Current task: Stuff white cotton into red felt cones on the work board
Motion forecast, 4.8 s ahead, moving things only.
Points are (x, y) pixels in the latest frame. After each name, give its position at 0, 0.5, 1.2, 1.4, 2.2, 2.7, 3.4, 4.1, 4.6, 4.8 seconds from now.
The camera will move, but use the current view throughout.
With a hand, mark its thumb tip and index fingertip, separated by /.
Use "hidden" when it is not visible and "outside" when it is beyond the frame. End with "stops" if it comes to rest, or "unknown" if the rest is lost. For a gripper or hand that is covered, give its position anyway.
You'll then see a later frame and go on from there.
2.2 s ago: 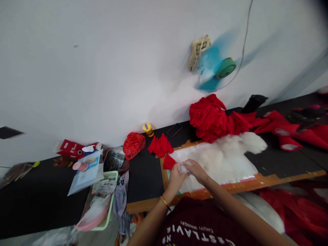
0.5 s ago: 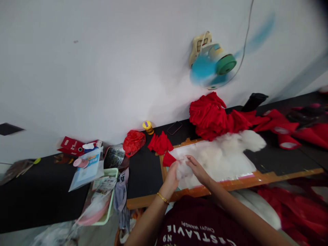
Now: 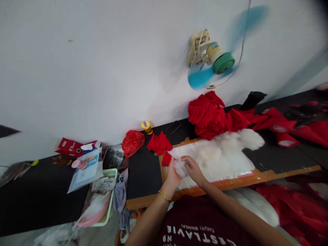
red felt cone: (167, 159) (167, 159) (172, 160) (172, 158) (178, 159) (173, 155) (176, 154) (172, 150) (181, 150) (177, 150)
wad of white cotton: (180, 167) (179, 166) (203, 171) (206, 175) (191, 170) hidden hidden (179, 154) hidden hidden
left hand: (175, 157)/(181, 160) (179, 161)/(177, 158) (185, 171)/(182, 164) (182, 166)/(182, 162) (187, 168)/(190, 166) (167, 150)/(170, 149) (177, 150)/(175, 148) (169, 146)/(173, 145) (183, 149)/(178, 144) (175, 146)/(170, 140)
right hand: (186, 166)/(182, 163) (184, 165)/(181, 158) (205, 174)/(200, 169) (206, 175)/(202, 173) (184, 160)/(183, 163) (176, 160)/(172, 162) (179, 160)/(175, 163) (185, 158)/(183, 151) (184, 154)/(181, 152) (184, 155)/(182, 153)

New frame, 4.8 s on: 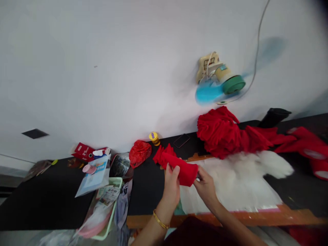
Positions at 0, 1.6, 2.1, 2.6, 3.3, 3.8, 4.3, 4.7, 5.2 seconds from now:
red felt cone: (182, 170) (181, 175) (187, 182) (184, 182) (183, 177) (186, 182) (190, 188) (190, 187) (177, 179)
left hand: (180, 166)/(176, 157) (176, 162)/(176, 162) (187, 171)/(185, 168) (175, 167)/(179, 168) (180, 170)/(180, 165) (184, 176)/(184, 168) (187, 180)/(187, 176) (188, 181)/(190, 180) (172, 170)/(177, 169)
right hand: (190, 176)/(188, 174) (184, 186)/(181, 180) unknown

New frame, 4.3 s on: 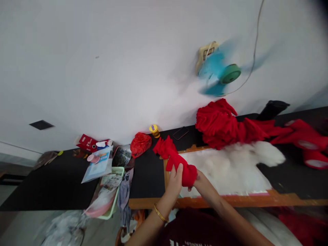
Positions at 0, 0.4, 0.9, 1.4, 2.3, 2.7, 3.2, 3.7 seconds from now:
red felt cone: (184, 171) (185, 170) (174, 163) (178, 163) (174, 159) (175, 160) (183, 163) (182, 167)
left hand: (182, 163)/(183, 161) (182, 164)/(186, 164) (169, 156)/(174, 156) (180, 160)/(180, 156) (180, 159)/(180, 155) (181, 160)/(181, 158) (187, 167)/(185, 160) (186, 169)/(185, 166)
right hand: (185, 179)/(183, 178) (190, 175)/(189, 179) (186, 168)/(187, 164) (184, 169)/(183, 174) (184, 168)/(178, 162) (185, 166)/(182, 169) (185, 162)/(184, 164) (188, 161)/(190, 166)

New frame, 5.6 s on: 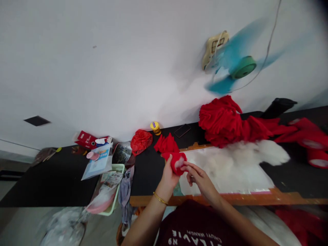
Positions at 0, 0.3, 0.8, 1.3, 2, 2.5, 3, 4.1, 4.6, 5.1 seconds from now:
red felt cone: (177, 163) (178, 161) (180, 165) (182, 169) (179, 168) (192, 176) (194, 176) (189, 170) (190, 175) (188, 172)
wad of white cotton: (179, 163) (179, 161) (181, 164) (184, 166) hidden hidden hidden hidden (197, 182) (189, 172)
left hand: (174, 154)/(179, 156) (172, 155)/(177, 156) (177, 157)/(184, 159) (180, 162)/(182, 162) (180, 163)/(184, 163) (200, 183)/(194, 170) (201, 182)/(198, 183) (187, 170)/(187, 168) (186, 167)/(188, 166) (183, 164)/(186, 165)
right hand: (188, 167)/(183, 165) (184, 165)/(177, 164) (184, 166)/(183, 168) (187, 162)/(186, 159) (186, 180)/(180, 180) (190, 169)/(184, 167) (189, 162)/(185, 167) (201, 174)/(193, 168) (202, 174)/(191, 166) (195, 177)/(188, 173)

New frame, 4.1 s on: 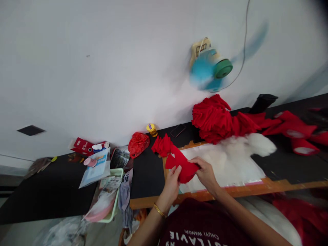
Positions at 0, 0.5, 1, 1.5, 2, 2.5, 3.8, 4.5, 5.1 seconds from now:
red felt cone: (183, 166) (185, 171) (183, 169) (178, 169) (183, 178) (207, 167) (197, 168) (191, 167) (189, 167)
wad of white cotton: hidden (191, 177) (184, 168) (182, 172) (186, 184) (208, 168) hidden (194, 169) hidden
left hand: (181, 166)/(182, 165) (181, 163)/(182, 162) (179, 161)/(181, 162) (174, 162)/(177, 161) (179, 167)/(181, 168) (203, 158)/(205, 160) unknown
right hand: (195, 169)/(187, 164) (195, 169)/(185, 162) (190, 172)/(183, 169) (200, 170)/(196, 168) (203, 165)/(201, 167) (211, 168)/(209, 170) (204, 164)/(203, 166) (203, 162)/(200, 161) (198, 172)/(195, 175)

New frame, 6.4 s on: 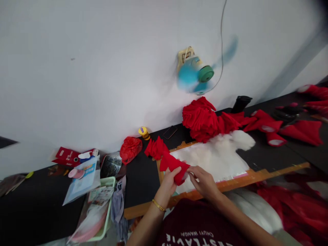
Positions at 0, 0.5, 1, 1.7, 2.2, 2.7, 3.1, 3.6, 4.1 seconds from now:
red felt cone: (177, 169) (175, 167) (177, 168) (180, 165) (179, 164) (182, 165) (191, 170) hidden hidden
left hand: (181, 167)/(180, 161) (169, 159)/(174, 160) (170, 160)/(176, 160) (178, 163)/(179, 162) (182, 168)/(179, 161) (187, 169)/(186, 165) (197, 180)/(196, 178) (178, 179)/(177, 178) (164, 165)/(162, 162)
right hand: (191, 173)/(186, 172) (184, 174)/(177, 172) (187, 169)/(187, 166) (186, 173)/(180, 171) (194, 161)/(193, 159) (190, 161)/(189, 163) (191, 172)/(190, 175) unknown

